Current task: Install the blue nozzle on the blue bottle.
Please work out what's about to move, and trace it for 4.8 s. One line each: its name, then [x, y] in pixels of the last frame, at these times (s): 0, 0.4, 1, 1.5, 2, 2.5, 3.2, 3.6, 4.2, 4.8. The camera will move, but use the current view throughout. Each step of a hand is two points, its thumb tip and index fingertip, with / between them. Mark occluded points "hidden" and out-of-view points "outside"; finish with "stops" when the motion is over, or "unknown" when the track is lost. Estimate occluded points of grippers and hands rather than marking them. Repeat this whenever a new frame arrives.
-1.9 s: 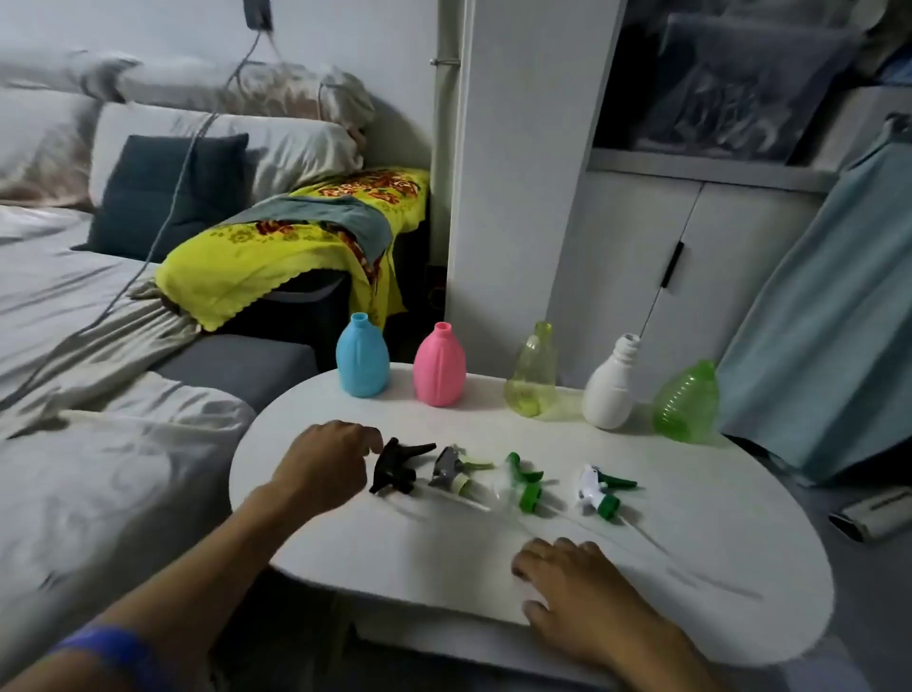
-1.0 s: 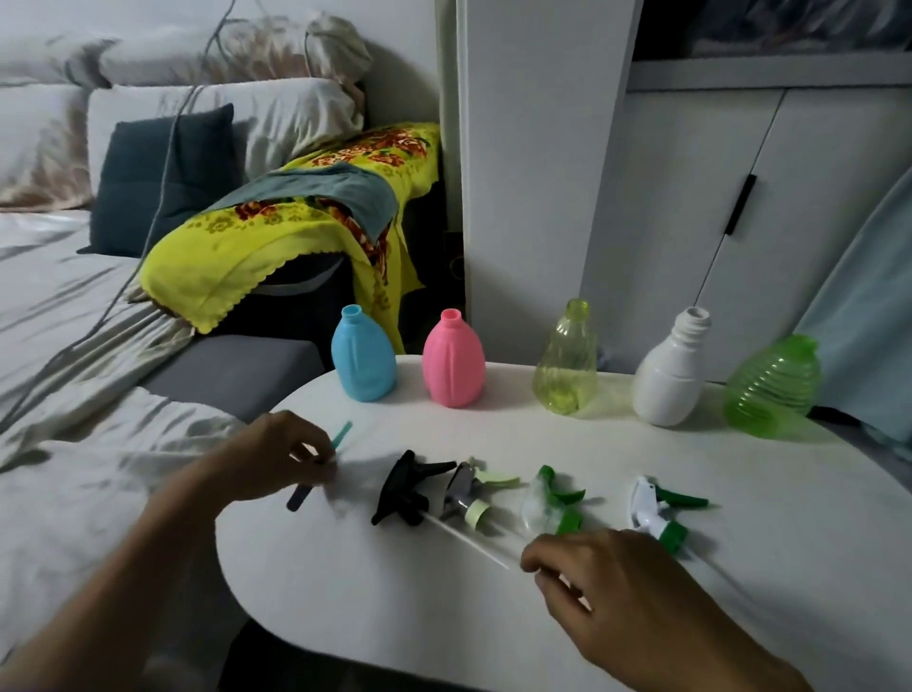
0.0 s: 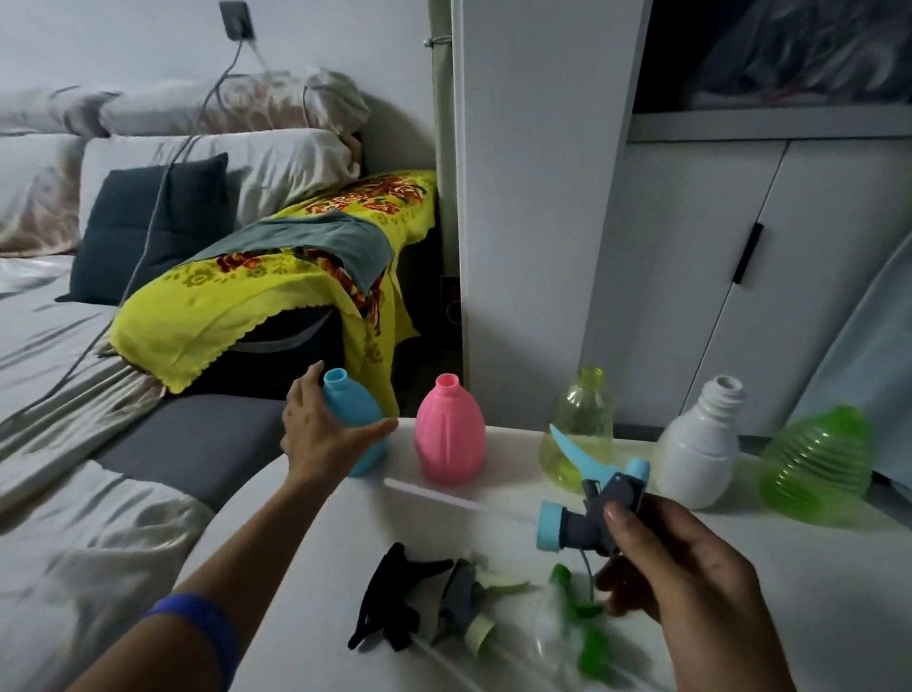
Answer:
blue plastic bottle: [353, 419] [375, 404] [418, 484] [480, 523] [524, 564] [533, 588] [506, 536] [505, 557] [505, 554] [507, 561]
blue and dark gray spray nozzle: [598, 511] [756, 449] [793, 448] [620, 506] [620, 455] [638, 496] [660, 511] [661, 529] [666, 555] [673, 568]
left hand: [393, 424]/[328, 370] [400, 452]/[371, 367] [432, 546]/[410, 425] [496, 599]/[500, 470] [584, 626]/[549, 483] [579, 679]/[553, 489] [500, 626]/[506, 468] [507, 660]/[514, 484] [504, 660]/[521, 479] [502, 658]/[517, 488]
right hand: [600, 513]/[594, 495] [777, 446]/[743, 426] [845, 440]/[782, 410] [625, 512]/[618, 489] [557, 539]/[565, 477] [579, 546]/[565, 507] [609, 568]/[601, 512] [603, 584]/[621, 487] [596, 572]/[637, 490] [606, 583]/[624, 525]

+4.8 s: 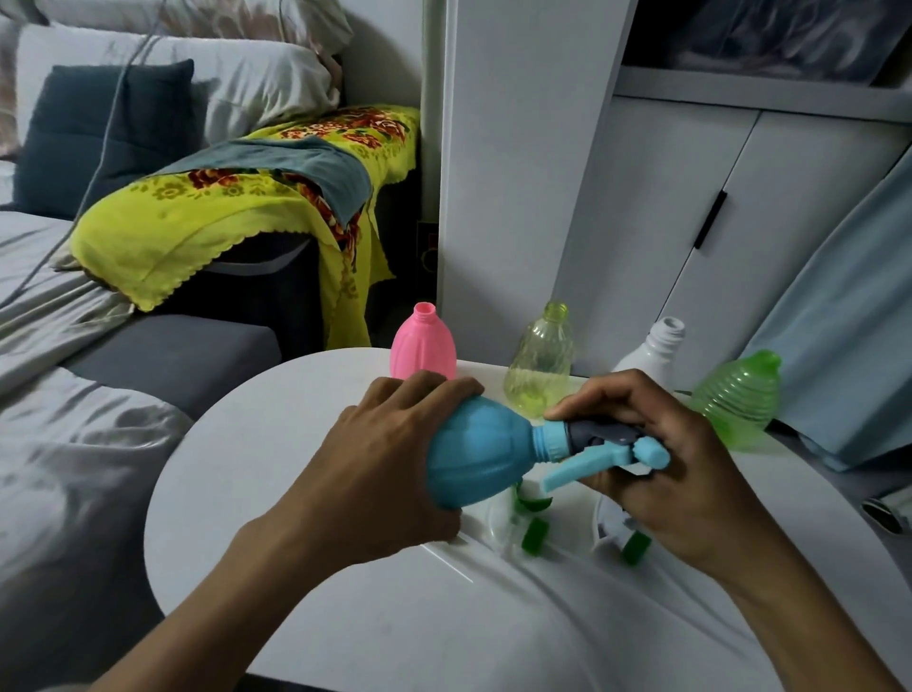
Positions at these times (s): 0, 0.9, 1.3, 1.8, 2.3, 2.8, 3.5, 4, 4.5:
blue plastic bottle: [472, 451] [464, 432] [466, 442] [468, 430] [519, 431] [544, 449] [581, 455] [605, 483] [597, 515]
blue and dark gray spray nozzle: [606, 444] [585, 421] [585, 483] [589, 374] [639, 373] [659, 351] [730, 358] [740, 356] [734, 368]
left hand: [463, 522]/[484, 389] [448, 499]/[466, 369] [443, 498]/[473, 379] [463, 499]/[470, 370] [519, 503]/[492, 378] [563, 543]/[524, 397] [582, 541]/[537, 393] [608, 574]/[577, 424] [608, 570]/[584, 451]
right hand: [552, 457]/[571, 413] [544, 468]/[547, 381] [558, 420]/[565, 453] [597, 439]/[553, 421] [559, 401]/[542, 385] [588, 386]/[562, 376] [625, 382]/[618, 409] [616, 376]/[639, 437] [591, 392]/[616, 446]

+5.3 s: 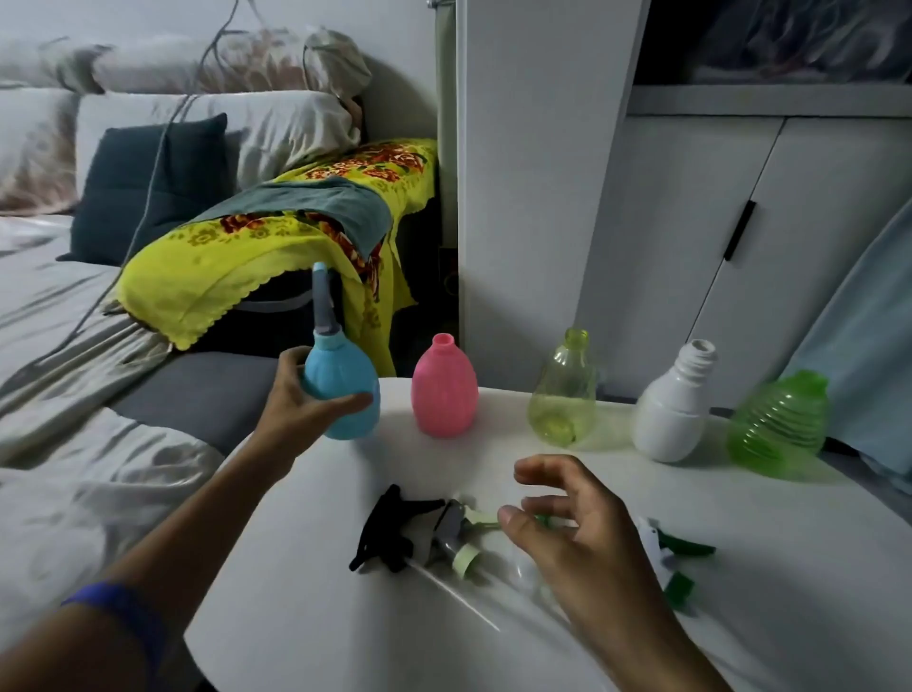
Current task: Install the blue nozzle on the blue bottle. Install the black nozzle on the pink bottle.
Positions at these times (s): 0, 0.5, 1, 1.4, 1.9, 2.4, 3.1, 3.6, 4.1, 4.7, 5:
blue and dark gray spray nozzle: [323, 302] [325, 322] stops
pink plastic bottle: [443, 388] [443, 388] [443, 388] [448, 376] [471, 370] [456, 425] [483, 452] [508, 471] [505, 465] [497, 472] [497, 458]
black spray nozzle: [386, 528] [386, 528] [409, 504] [707, 377] [753, 380] [749, 382] [587, 443] [623, 469] [630, 491] [620, 434] [618, 415]
left hand: [371, 400]/[325, 352] [342, 430]/[316, 364] [349, 328]/[354, 330] [487, 400]/[411, 332] [494, 420]/[454, 336] [461, 492]/[438, 380] [484, 519]/[481, 397] [505, 541]/[509, 408] [500, 532]/[503, 403] [504, 554]/[506, 406] [504, 526]/[498, 396]
right hand: [498, 509]/[511, 465] [374, 684]/[375, 581] [423, 545]/[434, 521] [667, 416]/[682, 367] [706, 408]/[779, 324] [705, 421]/[769, 346] [584, 448]/[597, 413] [572, 493]/[574, 457] [579, 480]/[592, 432] [613, 466]/[578, 443] [619, 430]/[589, 510]

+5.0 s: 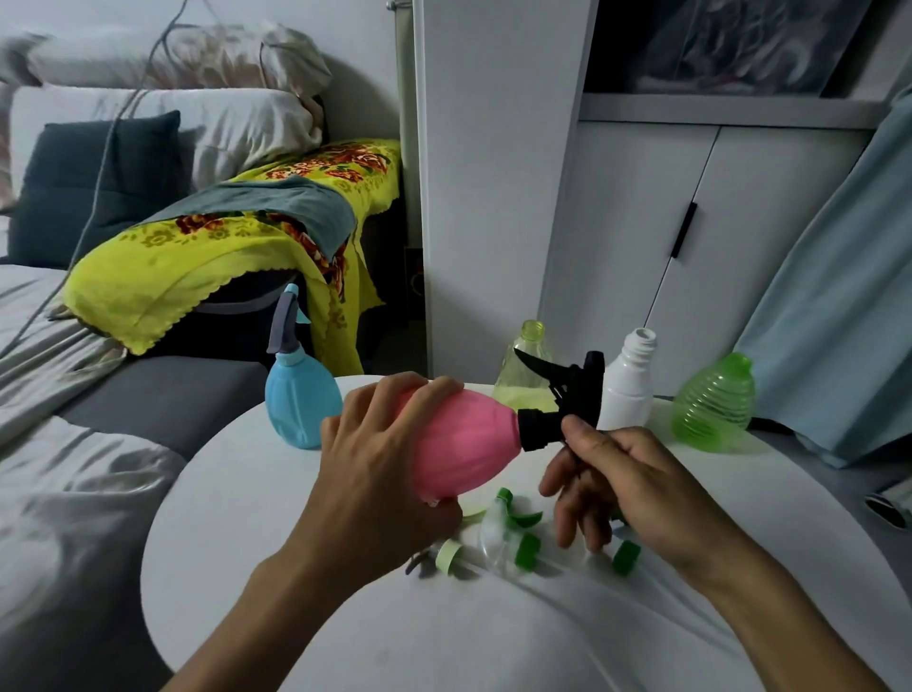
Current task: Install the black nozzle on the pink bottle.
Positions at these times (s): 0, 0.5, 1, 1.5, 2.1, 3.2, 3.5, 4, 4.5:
pink plastic bottle: [459, 444] [508, 468] [530, 487] [547, 519] [560, 533] [544, 533] [554, 512] [426, 387] [421, 402]
black spray nozzle: [567, 398] [568, 359] [610, 380] [577, 355] [652, 381] [615, 400] [629, 403] [424, 309] [417, 329]
left hand: [467, 508]/[458, 385] [550, 536]/[502, 407] [575, 554]/[530, 426] [550, 534]/[569, 469] [567, 519]/[572, 470] [579, 590]/[560, 459] [601, 587]/[551, 442] [456, 419]/[412, 346] [441, 429]/[411, 362]
right hand: [567, 411]/[543, 487] [575, 402]/[539, 363] [548, 417]/[553, 379] [585, 389]/[545, 378] [603, 379]/[622, 440] [541, 419]/[565, 465] [557, 400]/[566, 443] [521, 448]/[532, 427] [435, 551]/[433, 510]

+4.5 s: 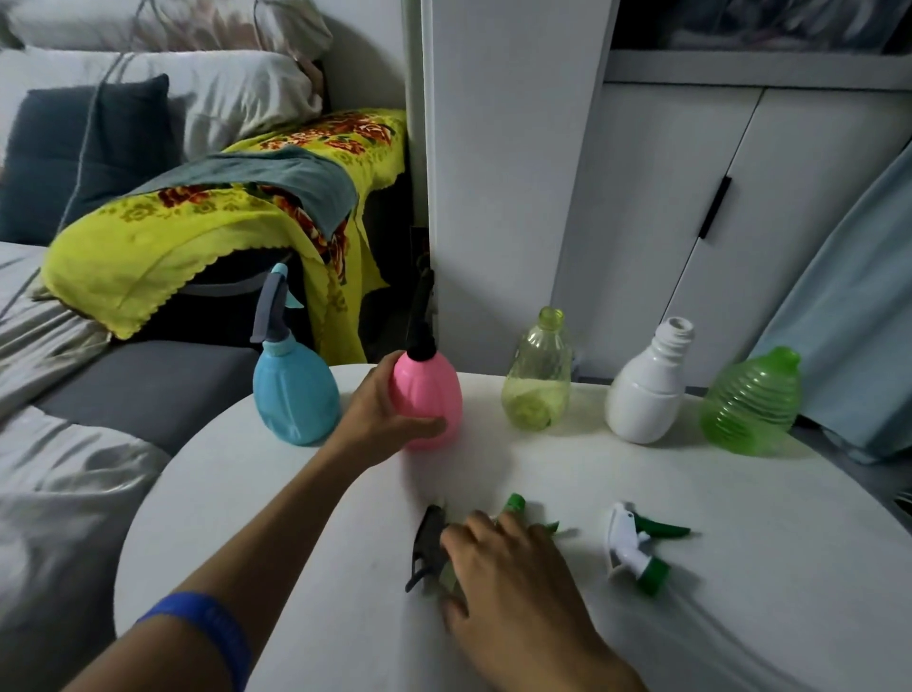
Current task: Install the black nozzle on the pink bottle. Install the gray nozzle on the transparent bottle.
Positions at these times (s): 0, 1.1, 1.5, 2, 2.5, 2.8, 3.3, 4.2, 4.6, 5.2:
transparent yellowish bottle: [537, 372] [537, 372] [541, 359] [487, 406] [459, 431] [467, 429] [489, 434] [507, 472] [505, 482] [473, 530]
gray and pale green spray nozzle: [432, 545] [903, 379] outside outside [893, 388] outside [883, 390] [666, 432] [654, 431] [615, 538]
left hand: [447, 428]/[414, 352] [532, 456]/[533, 411] [581, 384]/[512, 338] [515, 479]/[470, 364] [459, 500]/[430, 397] [469, 496]/[437, 395] [487, 508]/[455, 403] [500, 542]/[486, 424] [504, 559]/[498, 432] [453, 608]/[490, 472]
right hand: [439, 569]/[436, 521] [839, 377]/outside [891, 406]/outside outside [820, 426]/[876, 343] [880, 400]/outside [797, 423]/[856, 344] [617, 478]/[700, 341] [609, 484]/[648, 366] [574, 558]/[547, 494]

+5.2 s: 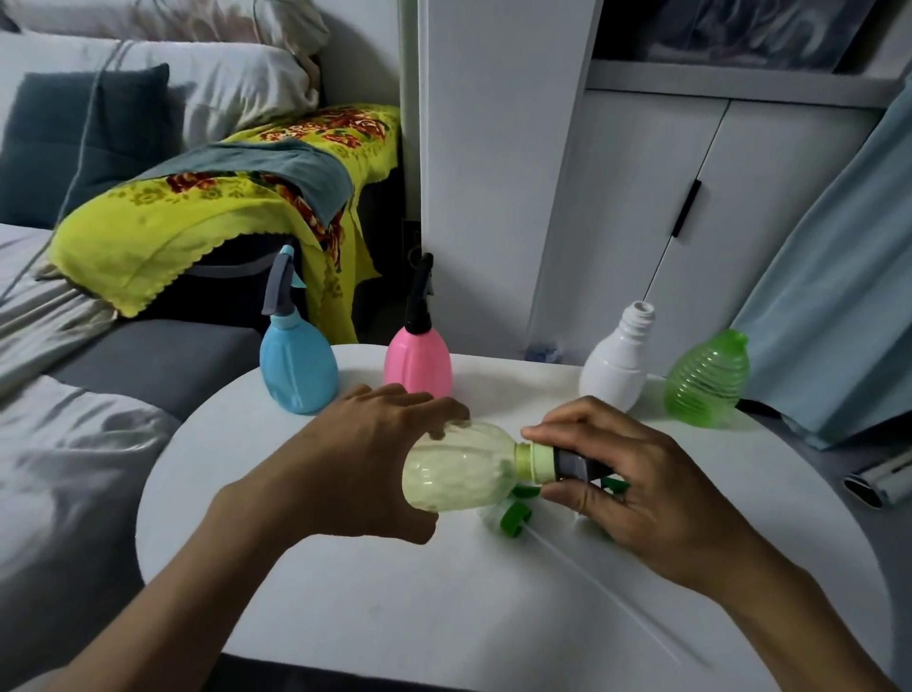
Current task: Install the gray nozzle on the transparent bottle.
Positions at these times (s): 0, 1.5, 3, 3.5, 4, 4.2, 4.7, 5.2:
transparent yellowish bottle: [459, 467] [474, 454] [479, 451] [487, 550] [525, 491] [537, 563] [552, 534] [543, 527]
gray and pale green spray nozzle: [573, 465] [587, 460] [588, 457] [601, 365] [626, 357] [658, 379] [661, 374] [671, 384]
left hand: [441, 527]/[474, 420] [450, 503]/[465, 405] [470, 505]/[479, 401] [503, 507]/[574, 490] [567, 524]/[557, 439] [566, 567]/[580, 535] [592, 559]/[579, 490] [582, 558]/[581, 481]
right hand: [541, 484]/[520, 434] [542, 460]/[546, 401] [573, 417]/[560, 401] [588, 402]/[523, 375] [586, 400]/[579, 394] [617, 405]/[620, 449] [588, 395]/[631, 447] [581, 381]/[615, 437]

